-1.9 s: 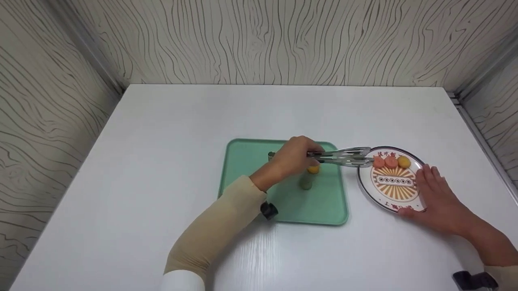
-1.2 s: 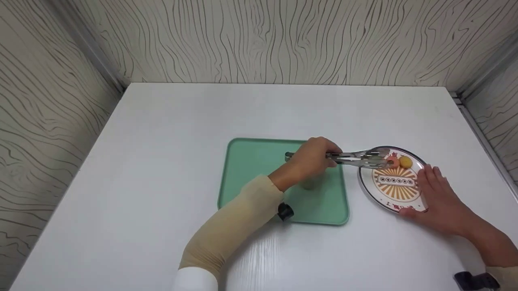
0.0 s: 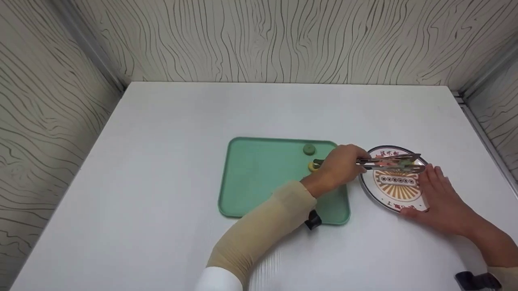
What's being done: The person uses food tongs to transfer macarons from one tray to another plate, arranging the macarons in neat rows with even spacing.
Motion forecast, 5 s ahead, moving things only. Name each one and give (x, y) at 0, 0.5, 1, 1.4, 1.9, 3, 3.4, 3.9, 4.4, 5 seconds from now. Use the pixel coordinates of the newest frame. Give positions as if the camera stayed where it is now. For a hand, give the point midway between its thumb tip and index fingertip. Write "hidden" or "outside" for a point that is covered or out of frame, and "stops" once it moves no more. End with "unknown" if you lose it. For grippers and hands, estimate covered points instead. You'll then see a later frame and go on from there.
metal food tongs: (369, 163) (374, 165) (379, 168) (379, 168) (379, 168) (384, 162) (376, 160) (368, 159) (353, 160) (329, 160)
green macaron: (405, 163) (409, 166) (411, 168) (411, 169) (410, 170) stops
left hand: (374, 171) (380, 174) (383, 172) (383, 173) (384, 174) (389, 169) (380, 168) (373, 169) (357, 169) (334, 170)

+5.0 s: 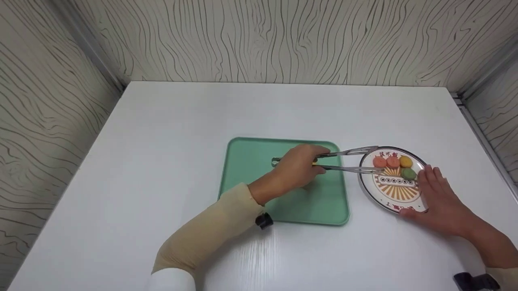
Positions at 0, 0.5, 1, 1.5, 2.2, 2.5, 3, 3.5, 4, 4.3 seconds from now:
metal food tongs: (329, 161) (307, 162) (291, 166) (279, 171) (273, 177) stops
left hand: (334, 171) (316, 171) (299, 174) (287, 180) (280, 185) stops

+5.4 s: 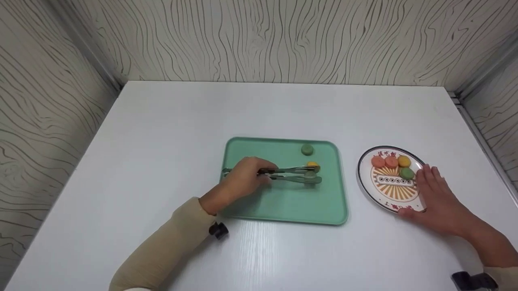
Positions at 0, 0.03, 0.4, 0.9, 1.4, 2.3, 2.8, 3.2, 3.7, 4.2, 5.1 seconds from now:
metal food tongs: (273, 174) (273, 174) (281, 170) (289, 167) (303, 164) (332, 161) (349, 164) (357, 166) stops
green macaron: (310, 177) (311, 176) (317, 174) (326, 171) (341, 167) (370, 165) (387, 168) (394, 169) stops
left hand: (281, 181) (282, 181) (288, 178) (297, 174) (310, 172) (338, 170) (355, 172) (363, 173) stops

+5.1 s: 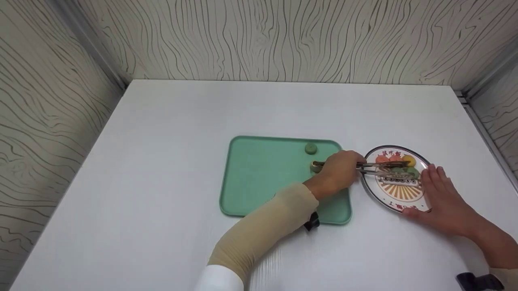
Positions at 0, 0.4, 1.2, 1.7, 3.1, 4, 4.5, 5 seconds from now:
metal food tongs: (364, 167) (364, 167) (364, 164) (362, 163) (320, 153) (298, 159) (287, 162) (283, 162)
left hand: (367, 175) (369, 175) (370, 172) (367, 171) (327, 162) (305, 168) (295, 170) (291, 169)

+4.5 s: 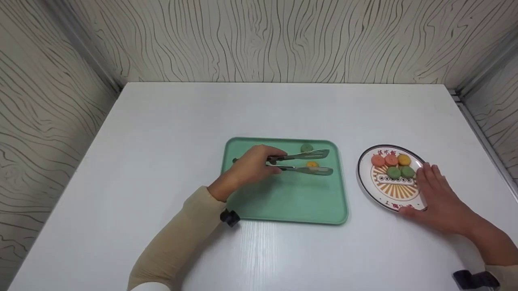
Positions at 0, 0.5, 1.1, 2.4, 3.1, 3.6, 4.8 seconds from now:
metal food tongs: (283, 162) (279, 163) (279, 164) (279, 164) (278, 162) (278, 162) (303, 156)
yellow macaron: (312, 166) (312, 166) (312, 166) (312, 165) (314, 163) (314, 164) (341, 159)
left hand: (291, 171) (287, 170) (286, 172) (287, 171) (286, 169) (286, 169) (310, 164)

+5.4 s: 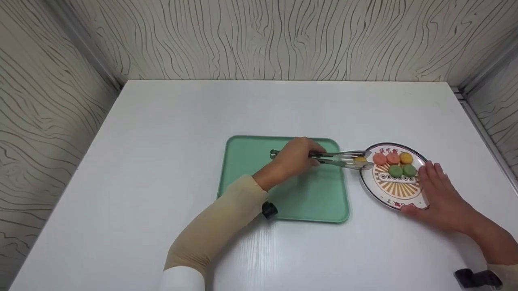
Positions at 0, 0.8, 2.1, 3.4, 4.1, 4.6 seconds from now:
metal food tongs: (323, 157) (342, 160) (345, 164) (346, 164) (348, 162) (345, 159)
yellow macaron: (360, 160) (379, 164) (381, 168) stops
left hand: (329, 166) (347, 168) (351, 171) (351, 171) (353, 169) (349, 167)

